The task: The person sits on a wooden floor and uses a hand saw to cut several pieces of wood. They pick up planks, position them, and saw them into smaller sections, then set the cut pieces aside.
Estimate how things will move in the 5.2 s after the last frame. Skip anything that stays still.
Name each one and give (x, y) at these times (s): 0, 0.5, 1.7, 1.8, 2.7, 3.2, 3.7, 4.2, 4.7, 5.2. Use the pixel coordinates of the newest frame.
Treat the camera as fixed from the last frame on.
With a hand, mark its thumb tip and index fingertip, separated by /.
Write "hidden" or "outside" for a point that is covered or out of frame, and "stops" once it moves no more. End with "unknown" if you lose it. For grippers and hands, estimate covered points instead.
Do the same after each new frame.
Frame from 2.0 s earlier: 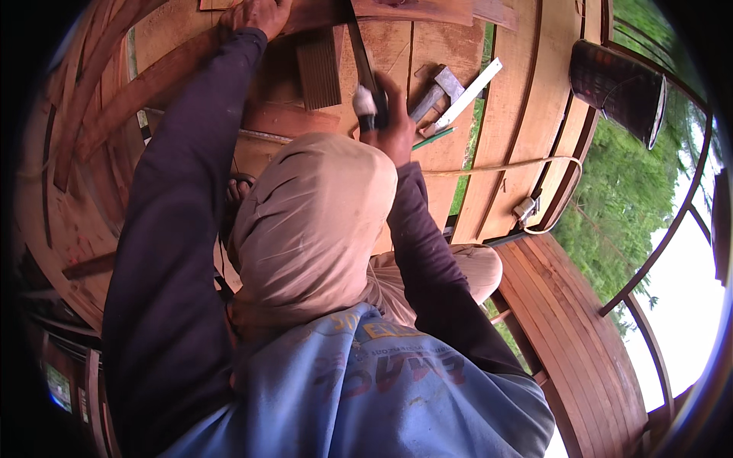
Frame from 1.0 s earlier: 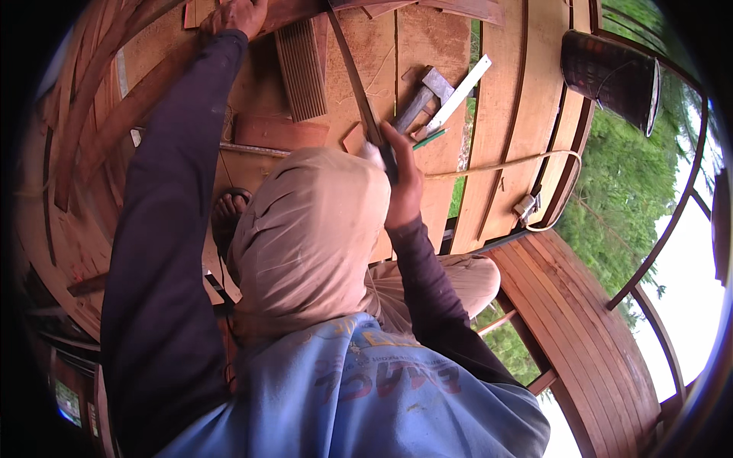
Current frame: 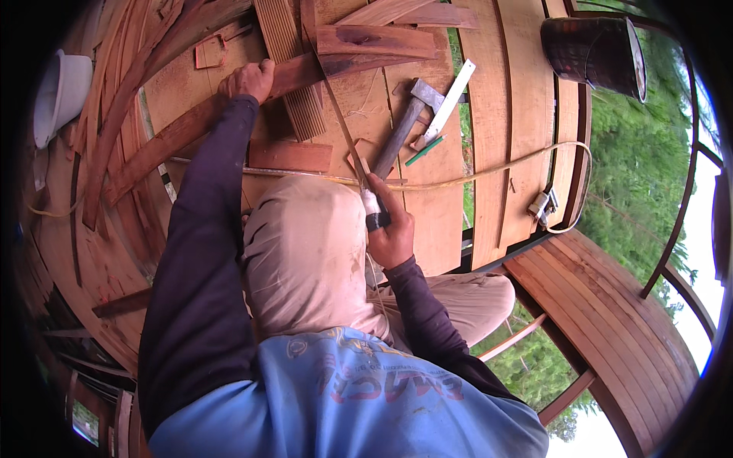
hand saw: (347, 135) (331, 90) (350, 150) (333, 94) (344, 115) (337, 100) (330, 82) (329, 77) (332, 85) (337, 94)
right hand: (373, 217)/(374, 186) (359, 151)/(356, 122) (374, 218)/(375, 191) (356, 158)/(360, 133) (363, 169)/(367, 145) (364, 161)/(364, 134) (355, 142)/(355, 115) (351, 140)/(355, 114) (353, 144)/(357, 121) (353, 152)/(361, 126)

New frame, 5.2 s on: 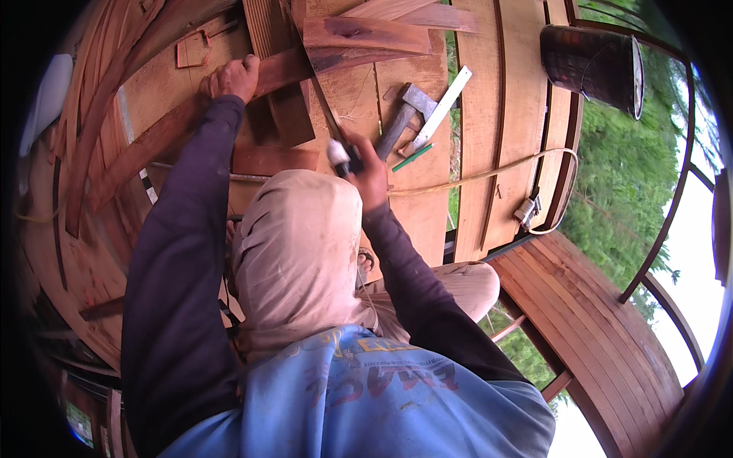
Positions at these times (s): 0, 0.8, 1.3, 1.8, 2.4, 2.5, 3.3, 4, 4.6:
hand saw: (324, 103) (342, 158) (336, 152) (331, 147) (314, 88) (311, 80) (371, 70) (384, 60) (386, 66)
reddish-brown plank: (195, 112) (188, 114) (187, 118) (184, 122) (191, 112) (190, 112) (184, 120) (168, 128) (183, 113)
left hand: (246, 57)/(237, 70) (242, 58)/(232, 73) (240, 59)/(230, 74) (241, 60)/(234, 76) (249, 55)/(239, 71) (249, 55)/(238, 71) (250, 55)/(243, 71) (265, 71)/(248, 55) (176, 140)/(162, 110)
right hand: (339, 164)/(349, 138) (356, 230)/(363, 202) (354, 226)/(363, 199) (351, 210)/(359, 184) (330, 148)/(341, 123) (324, 136)/(335, 113) (379, 126)/(396, 105) (398, 125)/(401, 94) (410, 134)/(414, 114)

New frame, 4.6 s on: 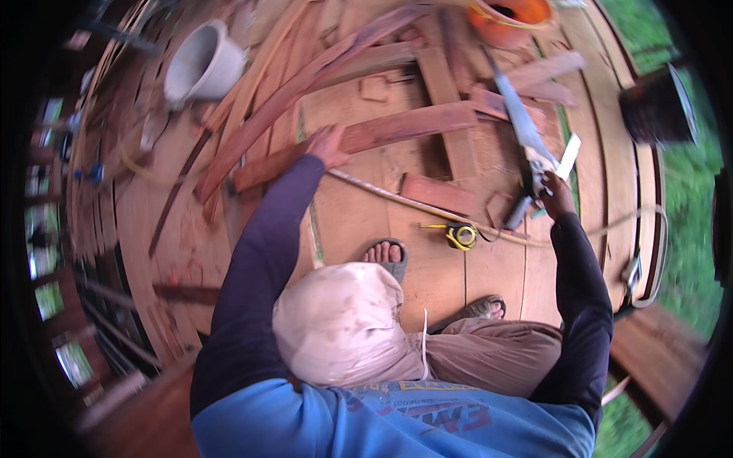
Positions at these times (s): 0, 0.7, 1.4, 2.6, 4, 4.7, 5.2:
reddish-brown plank: (361, 137) (433, 141) (533, 194) (547, 206) (545, 199) (585, 226) (579, 223)
reddish-brown plank: hidden (433, 146) (533, 198) (549, 210) (548, 204) hidden hidden
left hand: (349, 158)/(342, 129) (418, 166)/(398, 158) (503, 243)/(489, 228) (545, 228)/(531, 230) (522, 260)/(507, 241) (479, 225)/(469, 213) (477, 220)/(464, 204)
right hand: (542, 189)/(545, 173) (499, 177)/(492, 162) (547, 159)/(533, 166) (553, 172)/(542, 179) (551, 192)/(546, 191) (565, 232)/(591, 236) (560, 235)/(583, 239)

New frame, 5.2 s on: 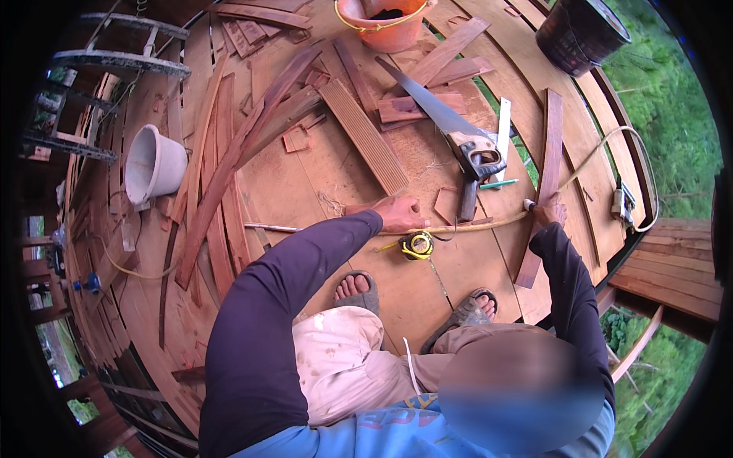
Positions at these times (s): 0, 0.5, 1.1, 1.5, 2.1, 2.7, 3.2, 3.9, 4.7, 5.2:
reddish-brown plank: (550, 183) (513, 194) (505, 186) (493, 182) (494, 180) (491, 190) (480, 197) (456, 173) stops
long dark red plank: (235, 149) (235, 149) (235, 149) (232, 159) (244, 170) (263, 167) (290, 162) (331, 189) stops
long light orange plank: (200, 132) (200, 132) (200, 132) (200, 132) (200, 132) (200, 132) (200, 132) (200, 132) (188, 183) (192, 180)
left hand: (430, 225)/(416, 214) (426, 217)/(415, 209) (326, 147)/(316, 139) (235, 189)/(209, 178) (244, 196)/(236, 193) (257, 181)/(253, 195) (275, 192)/(267, 200) (306, 192)/(295, 203) (208, 241)/(194, 233) (212, 237)/(204, 235)
right hand: (534, 203)/(561, 196) (534, 204)/(538, 204) (549, 193)/(556, 194) (539, 197)/(556, 197) (538, 200)/(554, 203) (537, 203)/(553, 201) (536, 203)/(552, 195) (537, 202)/(553, 194) (537, 202)/(555, 192) (531, 192)/(544, 178)

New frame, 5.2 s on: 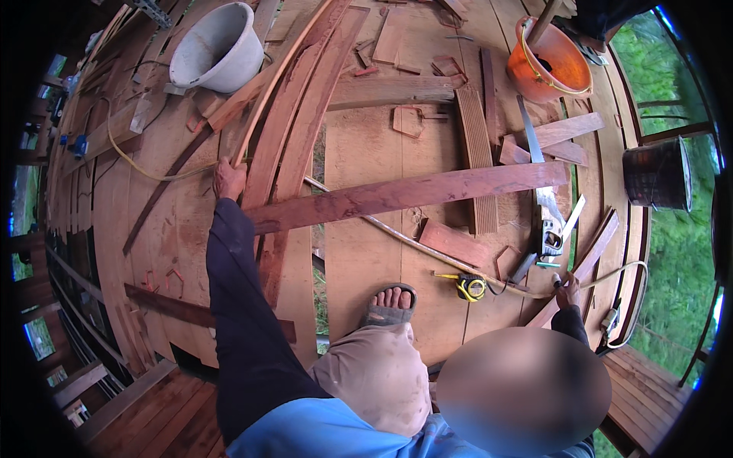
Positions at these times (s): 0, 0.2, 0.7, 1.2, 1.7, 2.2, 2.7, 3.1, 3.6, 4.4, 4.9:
long light orange plank: (266, 94) (256, 102) (262, 104) (442, 132) (436, 185) (401, 196) (393, 197) (370, 201) (322, 219) (330, 216) (334, 216)
left hand: (242, 165)/(233, 158) (242, 156)/(237, 151) (249, 159)/(247, 149) (327, 192)/(322, 155) (342, 216)/(338, 180) (350, 219)/(343, 182) (335, 224)/(325, 188) (311, 219)/(282, 185) (253, 237)/(243, 233) (246, 231)/(243, 228) (247, 233)/(245, 228)
right hand: (557, 278)/(570, 270) (555, 272)/(567, 264) (545, 267)/(553, 260) (547, 260)/(554, 253) (544, 256)/(552, 246) (551, 257)/(555, 251) (546, 249)/(549, 239) (465, 197)/(463, 175) (381, 219)/(372, 166) (381, 210)/(376, 166) (384, 210)/(379, 164)

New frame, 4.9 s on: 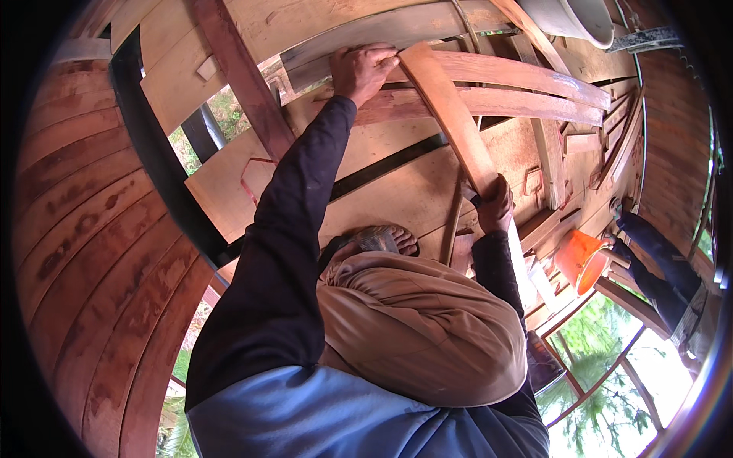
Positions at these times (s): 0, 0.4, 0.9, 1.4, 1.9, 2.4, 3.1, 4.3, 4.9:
reddish-brown plank: (521, 365) (521, 365) (521, 365) (521, 365) (521, 365) (521, 365) (491, 379) (491, 404) (520, 382)
long light orange plank: (483, 174) (481, 171) (485, 181) (492, 198) (504, 230) (498, 216) (499, 217) (508, 247) (529, 293)
left hand: (393, 59)/(390, 52) (389, 58)/(390, 52) (400, 57)/(388, 49) (496, 180)/(499, 163) (476, 200)/(495, 177) (482, 222)/(506, 207) (482, 220)/(507, 201) (511, 235)/(526, 218) (509, 348)/(546, 327)
right hand: (465, 192)/(500, 174) (466, 191)/(499, 173) (464, 191)/(494, 173) (454, 185)/(486, 168) (484, 267)/(512, 259) (456, 330)/(462, 326) (438, 335)/(448, 350) (445, 346)/(439, 349) (502, 330)/(502, 326)

